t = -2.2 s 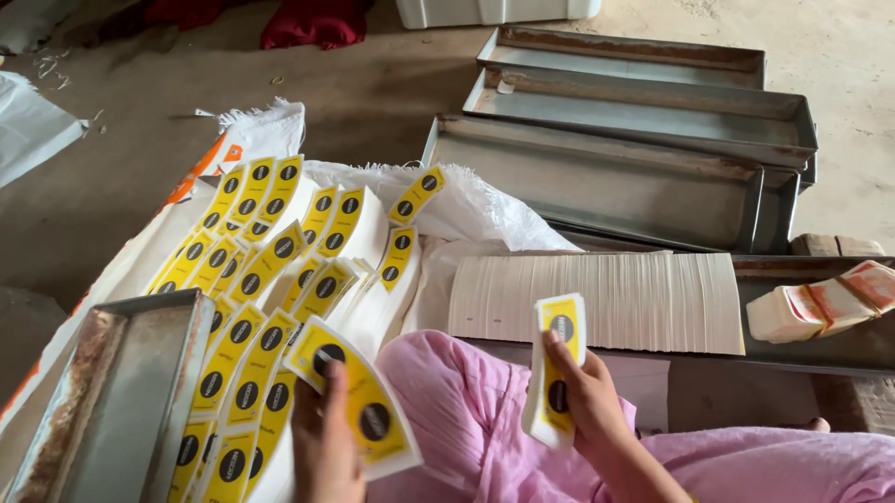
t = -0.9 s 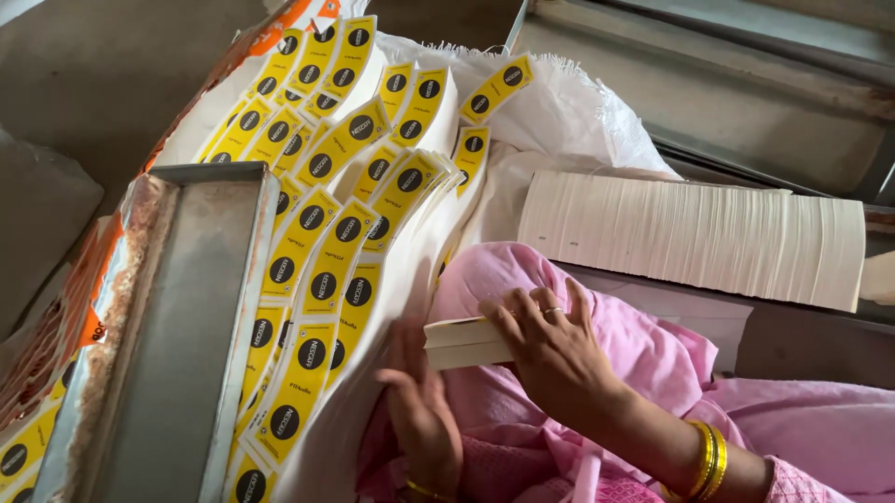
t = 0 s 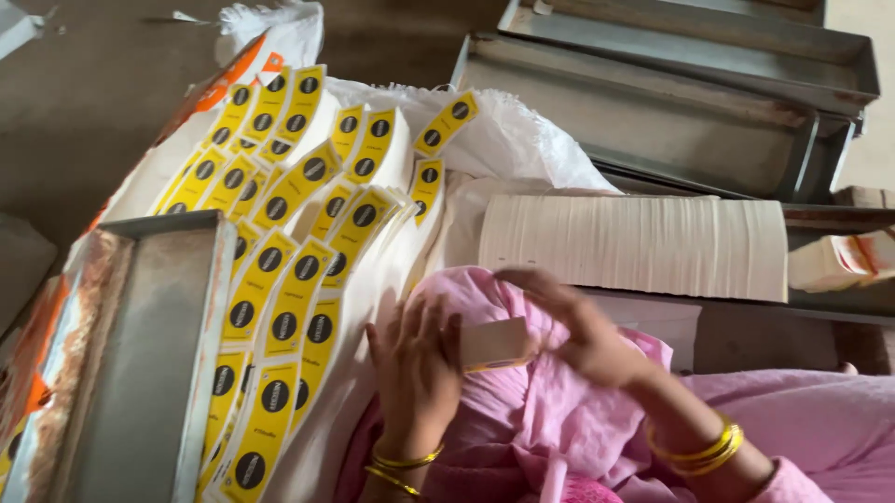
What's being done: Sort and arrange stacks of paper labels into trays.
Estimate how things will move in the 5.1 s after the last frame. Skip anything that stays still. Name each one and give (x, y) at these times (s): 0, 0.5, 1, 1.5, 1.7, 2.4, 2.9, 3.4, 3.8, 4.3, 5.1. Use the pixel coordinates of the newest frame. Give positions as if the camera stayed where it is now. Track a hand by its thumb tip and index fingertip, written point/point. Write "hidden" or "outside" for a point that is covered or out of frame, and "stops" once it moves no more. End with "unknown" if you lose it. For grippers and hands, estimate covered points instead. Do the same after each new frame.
stack of yellow paper labels: (478, 345) (470, 349) (452, 341) (456, 335) (457, 336) (461, 339) (525, 298) outside outside (807, 244) (803, 252)
rubber-banded orange label bundle: (845, 260) (845, 260) (845, 260) (845, 260) (845, 260) (845, 260) (845, 260) (890, 245) (835, 87) (573, 160) (604, 168)
left hand: (453, 318)/(434, 290) (449, 324)/(426, 292) (422, 349)/(428, 308) (366, 368)/(367, 315) (378, 374)/(388, 344) (500, 361)/(448, 285) (467, 302)/(467, 242) outside outside (595, 184)/(634, 129) (821, 319)/(806, 234)
right hand: (508, 368)/(492, 289) (484, 378)/(486, 278) (465, 378)/(461, 307) (464, 357)/(460, 305) (470, 351)/(459, 303) (467, 368)/(459, 315) (561, 326)/(551, 312) outside outside (811, 263)/(839, 260) (816, 207)/(808, 215)

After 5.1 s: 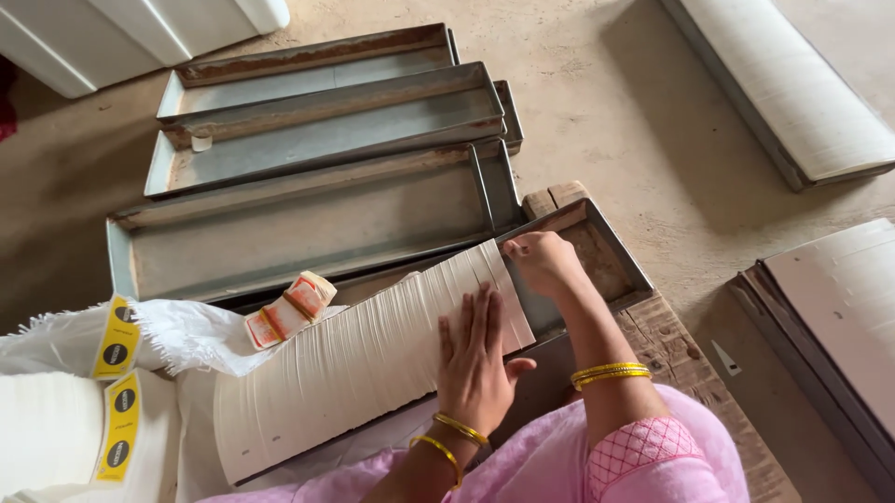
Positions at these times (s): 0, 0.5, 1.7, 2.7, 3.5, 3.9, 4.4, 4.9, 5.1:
stack of yellow paper labels: outside outside outside (11, 422) outside outside outside (32, 403) outside
left hand: (540, 357)/(489, 292) (546, 357)/(508, 287) (79, 386)/(54, 397) (33, 502)/outside (21, 496)/outside (30, 493)/outside (27, 495)/outside (8, 500)/outside (10, 495)/outside
right hand: (504, 244)/(510, 246) (510, 248)/(509, 258) (178, 360)/(180, 356) outside/(3, 385) outside outside outside outside/(17, 352) outside

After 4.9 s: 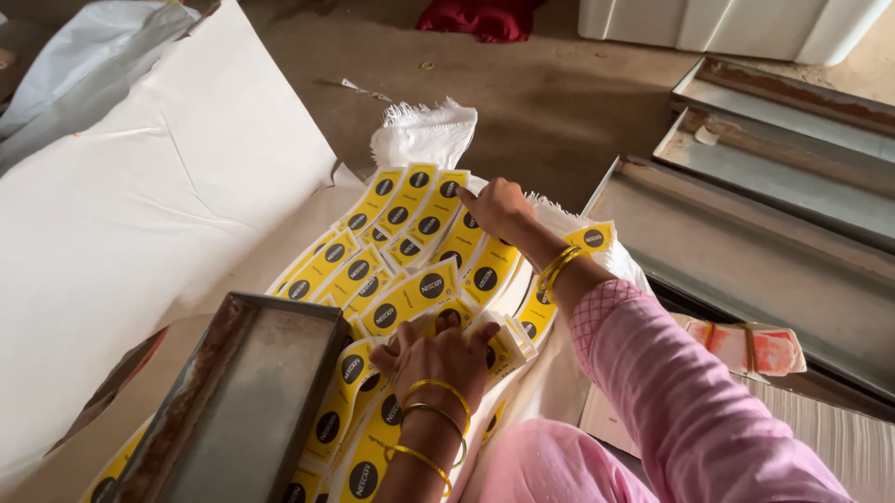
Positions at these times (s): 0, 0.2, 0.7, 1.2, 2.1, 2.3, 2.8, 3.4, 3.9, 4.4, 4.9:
stack of yellow paper labels: (478, 251) (478, 253) (481, 251) (699, 246) outside outside outside outside outside outside outside
left hand: (491, 324)/(461, 350) (494, 322)/(464, 352) (492, 321)/(462, 345) (476, 335)/(434, 358) outside/(665, 494) outside (527, 485)/(512, 462) outside/(530, 462) outside outside outside/(535, 478)
right hand: (457, 187)/(485, 209) (445, 183)/(470, 200) (449, 187)/(471, 206) (675, 134)/(702, 164) outside outside outside outside outside outside outside

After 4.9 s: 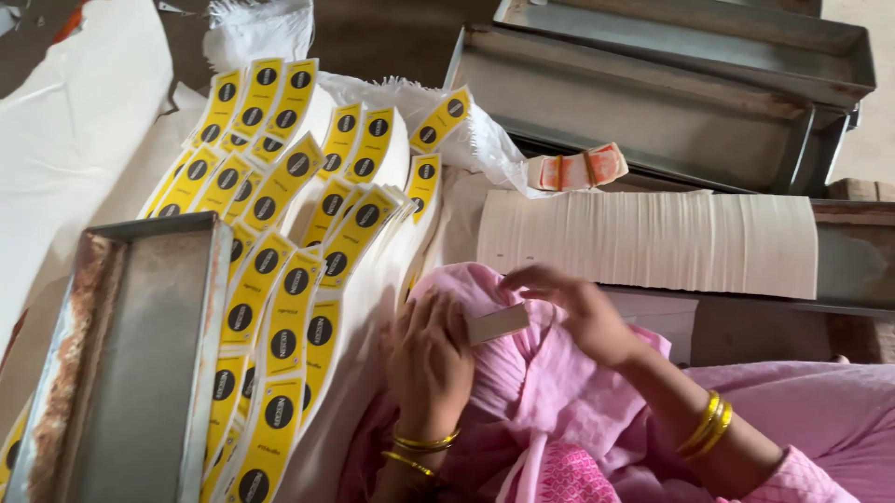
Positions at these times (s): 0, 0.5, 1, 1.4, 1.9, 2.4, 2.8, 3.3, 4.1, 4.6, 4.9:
stack of yellow paper labels: (482, 328) (488, 330) (478, 328) (479, 319) (752, 180) (824, 243) (839, 246) (859, 248) hidden hidden hidden
left hand: (460, 306)/(446, 290) (459, 309)/(440, 279) (481, 335)/(436, 286) (439, 345)/(434, 328) (675, 232)/(717, 156) (745, 239)/(755, 188) (850, 294)/(858, 228) (882, 302)/(894, 224) (462, 189)/(445, 174) (461, 175)/(450, 147) (517, 162)/(509, 157)
right hand: (524, 323)/(503, 294) (560, 266)/(489, 269) (475, 359)/(475, 298) (516, 329)/(511, 291) (799, 214)/(784, 208) (848, 248)/(850, 251) (846, 219)/(836, 229) (866, 211)/(840, 214) (878, 202)/(875, 203) (481, 171)/(472, 180) (449, 172)/(447, 185)

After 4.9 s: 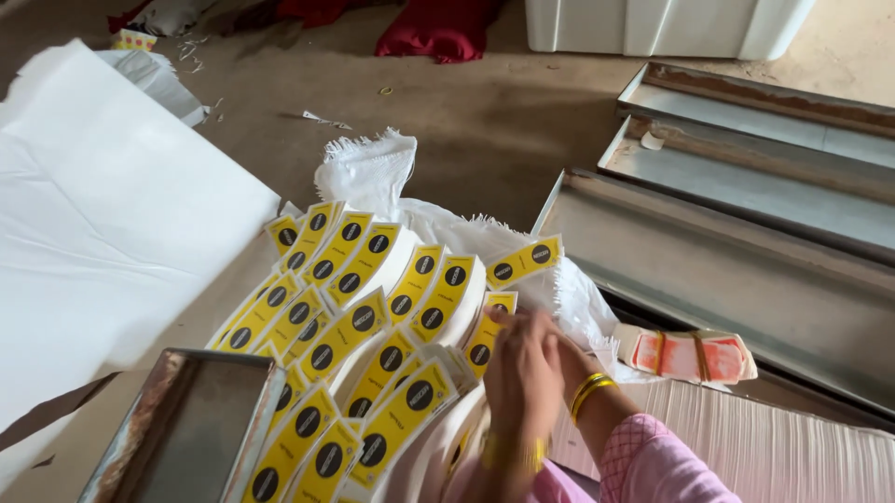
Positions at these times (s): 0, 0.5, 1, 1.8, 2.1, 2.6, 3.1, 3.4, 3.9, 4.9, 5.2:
stack of yellow paper labels: (489, 333) (466, 337) (482, 332) (730, 464) (700, 455) outside outside outside outside outside outside
loose yellow paper label: (523, 263) (523, 263) (523, 263) (445, 226) (459, 196) outside outside hidden hidden hidden hidden
left hand: (541, 322)/(534, 313) (411, 352)/(365, 320) (408, 353)/(372, 329) (437, 202)/(441, 173) (443, 169)/(446, 166) outside outside outside outside (478, 497)/(466, 470) (466, 500)/(457, 471)
right hand: (476, 300)/(474, 309) (461, 334)/(470, 327) (465, 344)/(468, 343) (698, 476)/(661, 432) (696, 466)/(659, 436) outside/(623, 499) outside outside outside outside outside/(551, 434)

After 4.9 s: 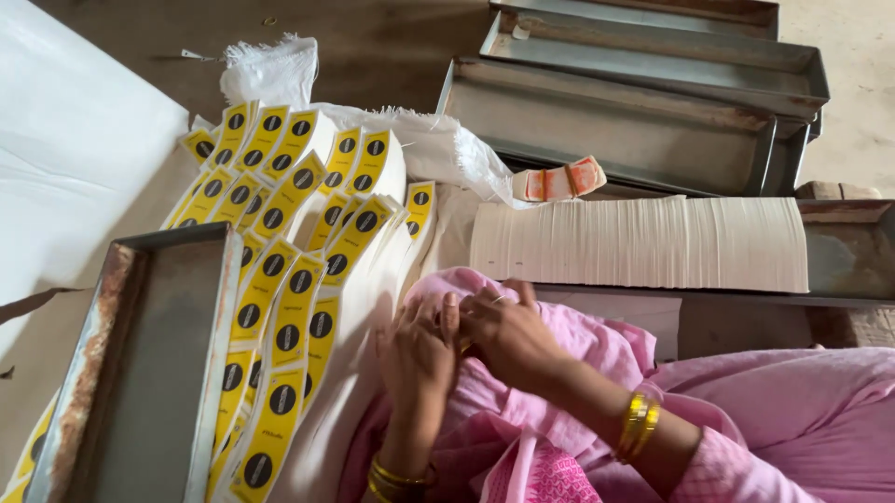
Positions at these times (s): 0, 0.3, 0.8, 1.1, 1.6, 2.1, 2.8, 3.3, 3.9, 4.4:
stack of yellow paper labels: (460, 330) (471, 324) (459, 333) (455, 337) (441, 336) (443, 336) (445, 339) (461, 343) (441, 341) (844, 222)
left hand: (448, 300)/(436, 294) (439, 303)/(429, 295) (430, 310)/(419, 296) (460, 358)/(426, 319) (418, 346)/(418, 317) (388, 359)/(371, 330) (401, 382)/(392, 330) (436, 362)/(438, 323) (401, 346)/(399, 325) (575, 270)/(579, 202)
right hand: (478, 331)/(467, 325) (550, 256)/(497, 240) (536, 261)/(474, 245) (466, 350)/(456, 317) (471, 348)/(451, 312) (457, 346)/(455, 310) (459, 346)/(451, 320) (489, 345)/(472, 316) (482, 350)/(467, 319) (860, 240)/(871, 227)

